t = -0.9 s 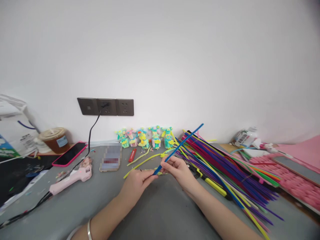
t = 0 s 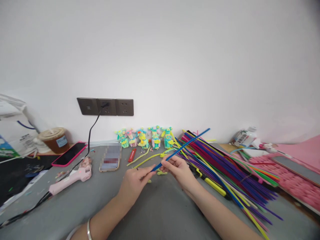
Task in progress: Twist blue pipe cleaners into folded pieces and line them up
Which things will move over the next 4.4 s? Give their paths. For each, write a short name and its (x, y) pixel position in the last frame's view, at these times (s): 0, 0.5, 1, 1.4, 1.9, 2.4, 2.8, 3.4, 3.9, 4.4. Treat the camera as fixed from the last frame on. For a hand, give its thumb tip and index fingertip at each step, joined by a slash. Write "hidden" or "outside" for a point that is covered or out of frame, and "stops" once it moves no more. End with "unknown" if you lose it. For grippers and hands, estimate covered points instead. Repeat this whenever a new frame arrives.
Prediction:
blue pipe cleaner: (173, 155) (168, 158) (171, 171) (172, 172) (170, 165) (170, 167) (168, 169) (165, 166) (164, 171) (166, 161)
left hand: (153, 173)/(158, 167) (152, 172)/(159, 170) (154, 167)/(155, 164) (151, 164)/(152, 163) (156, 172)/(156, 170) (157, 172)/(155, 168) (158, 172)/(158, 175) (160, 176)/(157, 183) (164, 200)/(160, 202) (159, 178)/(159, 184)
right hand: (162, 161)/(162, 163) (162, 161)/(162, 163) (157, 170)/(160, 174) (155, 173)/(158, 171) (156, 171)/(158, 173) (156, 172)/(158, 175) (155, 172)/(157, 177) (161, 172)/(160, 172) (159, 181)/(159, 180) (161, 165)/(164, 164)

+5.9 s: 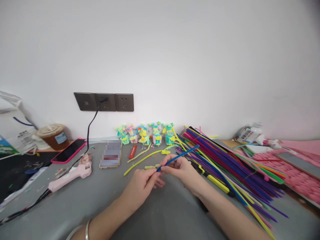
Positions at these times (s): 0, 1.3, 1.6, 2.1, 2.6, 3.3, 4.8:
blue pipe cleaner: (169, 162) (174, 178) (172, 171) (163, 177) (163, 189) (164, 165) (159, 171)
left hand: (160, 173)/(165, 179) (159, 167)/(159, 168) (159, 168)/(160, 171) (166, 190)/(163, 191) (167, 203)/(165, 206) (162, 174)/(163, 178) (161, 169)/(162, 166)
right hand: (160, 168)/(162, 166) (161, 174)/(159, 174) (164, 173)/(159, 175) (162, 183)/(161, 180) (163, 187)/(165, 182) (163, 167)/(167, 165) (163, 174)/(161, 179)

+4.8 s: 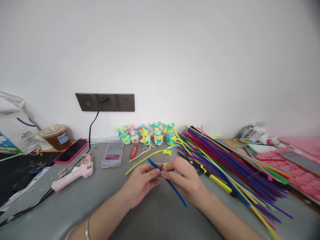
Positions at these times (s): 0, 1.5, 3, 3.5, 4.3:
blue pipe cleaner: (161, 171) (161, 180) (160, 169) (161, 169) (158, 166)
left hand: (162, 169)/(163, 165) (167, 193)/(169, 190) (163, 174)/(164, 178) (163, 174)/(164, 176) (160, 170)/(163, 173)
right hand: (165, 174)/(163, 179) (162, 178)/(163, 179) (160, 167)/(164, 166) (163, 164)/(163, 161) (162, 164)/(160, 163)

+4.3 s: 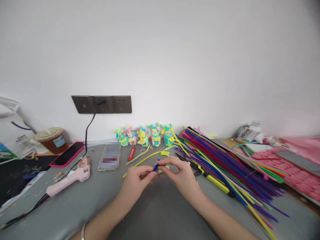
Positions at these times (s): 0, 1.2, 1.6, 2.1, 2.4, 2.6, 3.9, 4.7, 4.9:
blue pipe cleaner: (155, 168) (156, 171) (156, 171) (156, 172) (156, 170) (155, 169) (148, 164) (147, 160) (146, 158)
blue pipe cleaner: hidden hidden hidden hidden hidden hidden hidden (197, 138) (205, 153)
left hand: (157, 172)/(160, 175) (157, 174)/(159, 172) (159, 172)/(157, 178) (160, 174)/(157, 182) (158, 171)/(157, 176) (158, 171)/(156, 169) (141, 165)/(143, 165) (138, 162)/(140, 162) (138, 161)/(140, 161)
right hand: (159, 165)/(157, 165) (157, 169)/(156, 169) (157, 168)/(157, 171) (156, 170)/(158, 174) (157, 167)/(159, 172) (158, 164)/(161, 168) (187, 145)/(188, 149) (198, 144)/(200, 147) (202, 137)/(205, 144)

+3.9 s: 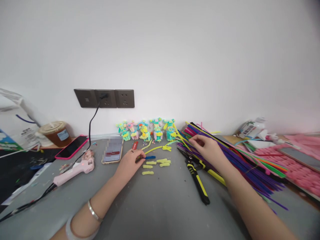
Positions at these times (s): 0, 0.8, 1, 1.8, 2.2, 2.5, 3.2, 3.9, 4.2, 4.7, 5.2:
blue pipe cleaner: (150, 158) (149, 154) (149, 152) (150, 154) (150, 154) (150, 154) (159, 161) (153, 172) (152, 171) (153, 164) (153, 165)
blue pipe cleaner: hidden (199, 133) (208, 148) (214, 131) (261, 134) (245, 141) (208, 159) (213, 152) (208, 158) (204, 159) (204, 160)
left hand: (143, 159)/(145, 159) (141, 156)/(142, 156) (140, 155)/(142, 155) (143, 156)/(144, 156) (142, 156)/(144, 155) (144, 156)/(144, 157) (152, 161)/(151, 160) (154, 167)/(155, 165) (155, 173)/(157, 171) (158, 167)/(153, 159) (159, 167)/(156, 166)
right hand: (190, 140)/(190, 144) (201, 139)/(202, 142) (205, 132)/(207, 139) (209, 132)/(204, 140) (255, 125)/(233, 129) unknown

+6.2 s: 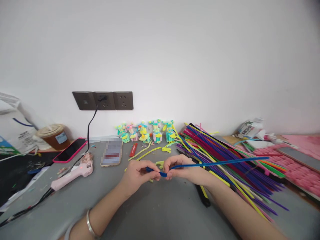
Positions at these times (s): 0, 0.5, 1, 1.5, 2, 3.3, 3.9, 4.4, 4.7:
blue pipe cleaner: (153, 171) (153, 176) (150, 157) stops
blue pipe cleaner: (206, 165) (203, 167) (201, 155) (205, 191) (192, 191) (184, 148) (196, 148) (193, 147) (185, 147)
left hand: (161, 173)/(159, 174) (164, 183)/(162, 184) (151, 159)/(149, 150) (158, 165)/(155, 170) (162, 168)/(157, 175) (166, 179)/(163, 180) (161, 170)/(162, 169) (161, 171)/(163, 177) (163, 173)/(163, 181)
right hand: (165, 175)/(165, 175) (168, 184)/(168, 186) (166, 158)/(167, 159) (158, 169)/(161, 168) (168, 162)/(166, 159) (165, 162)/(167, 162) (165, 161)/(165, 161) (167, 161)/(173, 162) (168, 163)/(173, 161)

